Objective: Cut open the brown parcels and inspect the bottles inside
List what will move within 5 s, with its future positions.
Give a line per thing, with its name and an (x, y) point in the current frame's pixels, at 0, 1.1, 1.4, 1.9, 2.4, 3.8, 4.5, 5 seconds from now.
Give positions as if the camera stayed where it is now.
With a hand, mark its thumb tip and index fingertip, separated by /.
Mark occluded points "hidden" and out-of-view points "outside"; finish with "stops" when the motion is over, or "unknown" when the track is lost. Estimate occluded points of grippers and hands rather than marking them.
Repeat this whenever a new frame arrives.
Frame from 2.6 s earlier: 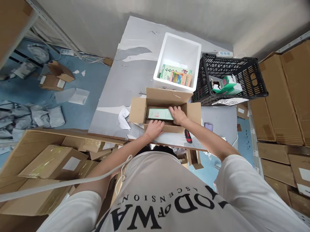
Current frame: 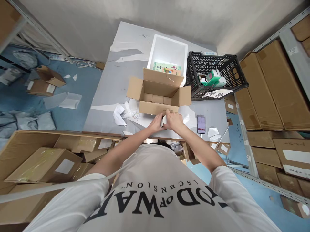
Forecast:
green and white bottle carton: (165, 121) hidden hidden hidden hidden hidden (171, 121) (163, 127)
cream white bottle: hidden (171, 102) (170, 105) (173, 109) (182, 100) (189, 100) (191, 99) (182, 121)
left hand: (167, 128)/(166, 114) (174, 126)/(172, 109) (171, 129)/(168, 110) (173, 130)/(164, 111) (166, 115)/(174, 117) (184, 123)/(177, 116) (176, 127)/(166, 114) (169, 131)/(166, 121)
right hand: (167, 125)/(167, 115) (180, 121)/(180, 117) (173, 125)/(173, 121) (180, 95)/(184, 90) (201, 80)/(195, 78) (204, 84)/(190, 75) (201, 92)/(201, 82) (195, 123)/(202, 117)

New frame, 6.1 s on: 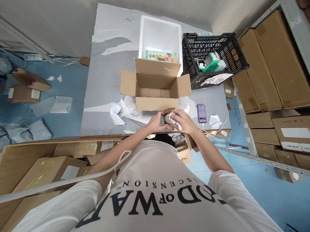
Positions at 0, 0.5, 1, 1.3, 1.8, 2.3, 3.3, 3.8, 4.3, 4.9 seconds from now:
opened brown cardboard box: (156, 88) (156, 88) (156, 88) (156, 88) (156, 88) (156, 88) (156, 88) (159, 88) (157, 87) (160, 107)
green and white bottle carton: (167, 120) (167, 119) (169, 119) (168, 120) (170, 118) (168, 119) (201, 57) (200, 53) stops
left hand: (169, 125)/(165, 115) (167, 124)/(166, 113) (166, 126)/(167, 119) (165, 121)/(167, 120) (169, 123)/(168, 113) (165, 125)/(166, 115) (137, 117)/(131, 112) (141, 109)/(138, 101) unknown
right hand: (171, 125)/(169, 119) (170, 127)/(167, 120) (172, 124)/(173, 111) (172, 123)/(169, 119) (170, 125)/(168, 118) (167, 126)/(167, 121) (194, 58)/(201, 58) (205, 81)/(209, 75) (175, 102)/(175, 102) (177, 110)/(176, 113)

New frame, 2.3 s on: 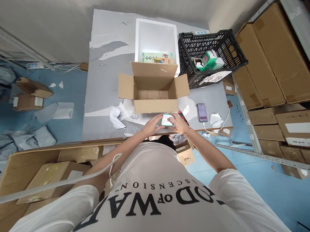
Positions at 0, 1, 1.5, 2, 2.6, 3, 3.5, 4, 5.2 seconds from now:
opened brown cardboard box: (155, 91) (155, 91) (156, 91) (153, 89) (158, 110) (158, 111) (157, 109) (156, 112) (155, 112)
green and white bottle carton: (167, 121) (197, 56) (196, 52) stops
left hand: (164, 127)/(164, 116) (136, 121)/(129, 115) (140, 111)/(137, 104) unknown
right hand: (167, 128)/(166, 122) (191, 57)/(198, 57) (202, 80)/(207, 74) (173, 103)/(173, 102) (175, 111)/(175, 114) (174, 128)/(175, 122) (178, 117)/(179, 119) (176, 115)/(177, 119) unknown

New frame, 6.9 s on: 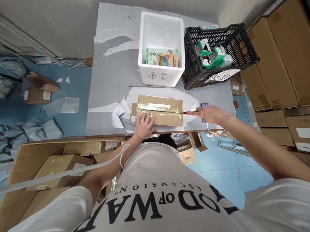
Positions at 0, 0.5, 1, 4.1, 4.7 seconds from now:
red and black utility knife: (190, 113) (202, 114) (191, 115) stops
left hand: (155, 127)/(155, 117) (155, 126)/(153, 117) (150, 127)/(148, 118) (193, 134)/(192, 132) (142, 129)/(133, 117)
right hand: (200, 116)/(189, 111) (202, 118)/(204, 114) (192, 119)/(194, 117) (215, 152)/(211, 145) (171, 106)/(171, 98)

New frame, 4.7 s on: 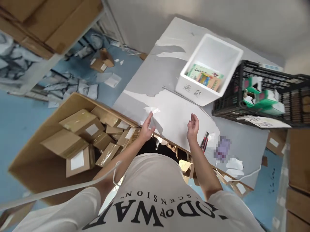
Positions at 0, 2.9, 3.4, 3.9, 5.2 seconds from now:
taped brown parcel with white labels: (81, 125) (72, 154) (76, 155) (57, 147) (187, 122)
left hand: (155, 128)/(153, 114) (72, 166)/(82, 158) (62, 170)/(75, 161) (36, 159)/(60, 149) (170, 113)/(174, 110)
right hand: (190, 123)/(193, 115) (85, 132)/(88, 134) unknown

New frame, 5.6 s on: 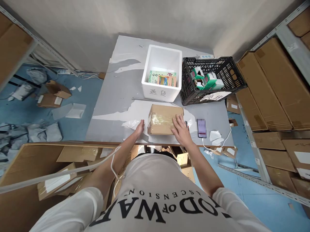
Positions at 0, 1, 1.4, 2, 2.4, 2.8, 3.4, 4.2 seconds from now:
taped brown parcel with white labels: (166, 120) (157, 120) (157, 121) (158, 120) (158, 119) (158, 122) stops
left hand: (142, 119)/(146, 120) (134, 119)/(138, 120) (134, 122)/(137, 121) (142, 131)/(142, 132) (138, 121)/(138, 125) (140, 123)/(139, 130) unknown

